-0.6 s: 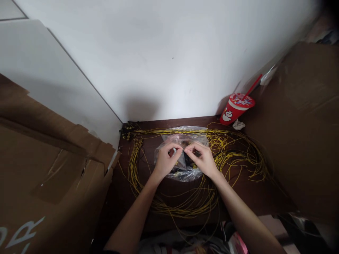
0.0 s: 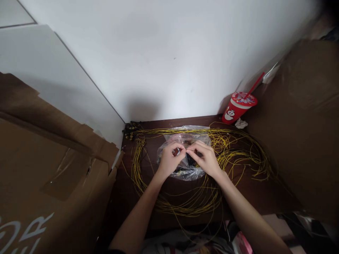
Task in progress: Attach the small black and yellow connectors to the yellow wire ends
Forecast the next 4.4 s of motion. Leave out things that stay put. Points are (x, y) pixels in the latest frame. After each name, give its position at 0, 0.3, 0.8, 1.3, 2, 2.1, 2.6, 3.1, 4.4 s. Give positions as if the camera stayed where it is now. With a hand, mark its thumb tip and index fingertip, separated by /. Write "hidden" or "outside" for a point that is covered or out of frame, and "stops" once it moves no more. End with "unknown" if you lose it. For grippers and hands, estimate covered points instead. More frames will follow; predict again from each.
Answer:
left hand: (185, 150)/(185, 153) (186, 150)/(186, 153) (184, 151)/(185, 153) (176, 150)/(180, 154) (182, 157)/(182, 155) (185, 153)/(185, 152) stops

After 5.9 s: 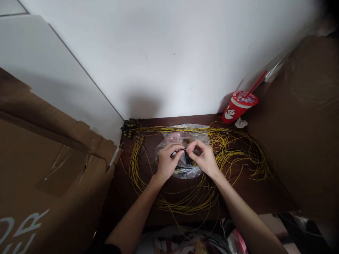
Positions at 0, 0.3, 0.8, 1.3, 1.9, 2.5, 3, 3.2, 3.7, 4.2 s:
single yellow wire: (187, 149) (187, 149) (186, 147) (186, 148) (182, 149) (176, 147) (181, 149) (179, 150) (178, 144) (182, 149)
small black connector: (184, 149) (184, 149) (179, 146) (183, 149) (182, 149) (186, 148) (183, 150) (183, 150) (191, 144) (185, 150)
left hand: (183, 151)/(185, 150) (183, 151)/(186, 150) (180, 148)/(180, 145) (182, 151)/(184, 148) (179, 149)/(181, 149) (154, 134)/(153, 138) (179, 150)/(180, 152) (180, 151)/(178, 154) (150, 134)/(151, 142) (180, 151)/(179, 150)
right hand: (188, 150)/(189, 152) (188, 152)/(189, 154) (188, 147)/(188, 150) (186, 149)/(186, 152) (184, 152)/(182, 148) (187, 150)/(186, 149) (186, 152)/(183, 150) (186, 152)/(183, 150) (193, 147)/(192, 146) (187, 153)/(185, 151)

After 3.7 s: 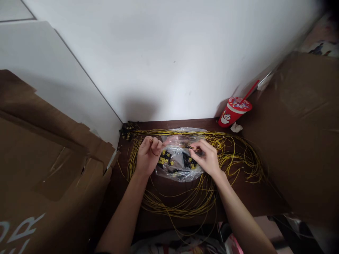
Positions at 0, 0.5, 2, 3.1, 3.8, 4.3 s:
single yellow wire: (177, 147) (180, 152) (182, 146) (181, 145) (184, 147) (183, 146)
small black connector: (189, 147) (184, 153) (194, 148) (195, 147) (189, 147) (192, 146)
left hand: (150, 136)/(151, 145) (179, 154)/(178, 153) (150, 139)/(146, 130) (160, 141)/(161, 141) (182, 156)/(184, 147) (173, 150)/(176, 152)
right hand: (191, 150)/(190, 149) (185, 156)/(183, 154) (193, 151)/(193, 149) (195, 150)/(196, 149) (191, 150)/(190, 149) (193, 148)/(193, 148)

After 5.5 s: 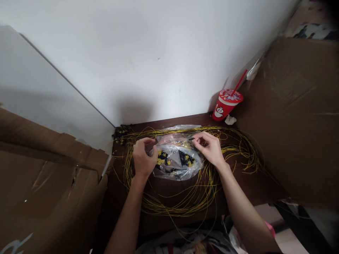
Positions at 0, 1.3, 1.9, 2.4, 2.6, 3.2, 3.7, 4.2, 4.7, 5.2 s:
single yellow wire: (177, 140) (180, 152) (180, 157) (183, 160) (183, 160) (184, 161) (181, 161) (174, 158) (177, 159) (182, 158)
small black connector: (193, 139) (179, 145) (172, 142) (171, 142) (171, 142) (172, 143) (170, 142) (165, 142) (170, 141) (177, 145)
left hand: (153, 146)/(154, 142) (181, 148)/(180, 145) (176, 145)/(172, 142) (175, 145)/(172, 141) (175, 145)/(173, 141) (174, 145)/(173, 142) (171, 144)/(169, 143) (167, 144)/(165, 143) (172, 144)/(172, 139) (180, 148)/(178, 144)
right hand: (194, 141)/(192, 140) (183, 149)/(181, 146) (178, 152)/(179, 152) (179, 152)/(180, 154) (179, 152)/(181, 154) (180, 153)/(181, 155) (184, 147)/(183, 149) (171, 162)/(169, 159) (182, 147)/(181, 149) (183, 147)/(182, 143)

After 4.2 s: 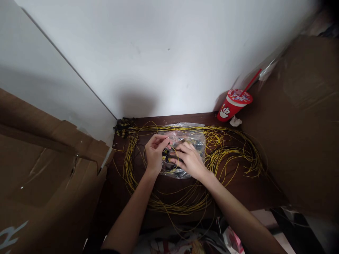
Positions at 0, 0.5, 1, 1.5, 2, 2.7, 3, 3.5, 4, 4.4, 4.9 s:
single yellow wire: (176, 155) (179, 156) (184, 156) (183, 158) (184, 158) (184, 157) (184, 157) (185, 158) (174, 158) (170, 158) (167, 158)
small black connector: (168, 138) (173, 138) (180, 142) (181, 143) (181, 143) (182, 143) (182, 143) (181, 144) hidden hidden hidden
small yellow connector: hidden (182, 144) (185, 141) (184, 143) (184, 142) (184, 142) (184, 142) (183, 143) (171, 140) (168, 140) (161, 136)
left hand: (170, 140)/(168, 139) (175, 140)/(175, 136) (183, 145)/(182, 142) (183, 146)/(183, 142) (183, 146)/(183, 144) (183, 147)/(183, 144) (183, 147)/(183, 145) (183, 147)/(183, 144) (171, 142)/(171, 139) (169, 141)/(170, 140) (162, 138)/(163, 136)
right hand: (172, 159)/(170, 156) (184, 145)/(184, 146) (186, 144)/(186, 140) (186, 145)/(183, 141) (186, 145)/(183, 143) (186, 145)/(183, 143) (185, 145)/(183, 148) (183, 146)/(182, 149) (186, 150)/(180, 150) (172, 158)/(169, 159) (170, 161)/(167, 160)

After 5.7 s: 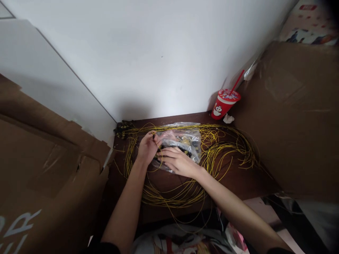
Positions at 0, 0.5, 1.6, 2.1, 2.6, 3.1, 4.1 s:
single yellow wire: (161, 154) (160, 153) (158, 152) (170, 152) (170, 153) (174, 154) (167, 143)
small yellow connector: (154, 132) (155, 133) (156, 133) (171, 138) (171, 139) (172, 141) (160, 134)
left hand: (154, 134)/(155, 132) (155, 135)/(156, 133) (158, 134)/(158, 133) (171, 141)/(171, 139) (171, 143)/(173, 140) (174, 144)/(174, 139) (163, 135)/(159, 134)
right hand: (165, 163)/(158, 161) (166, 162)/(158, 162) (159, 159)/(158, 161) (174, 139)/(171, 139) (174, 141)/(170, 140) (174, 141)/(175, 137) (168, 144)/(166, 149)

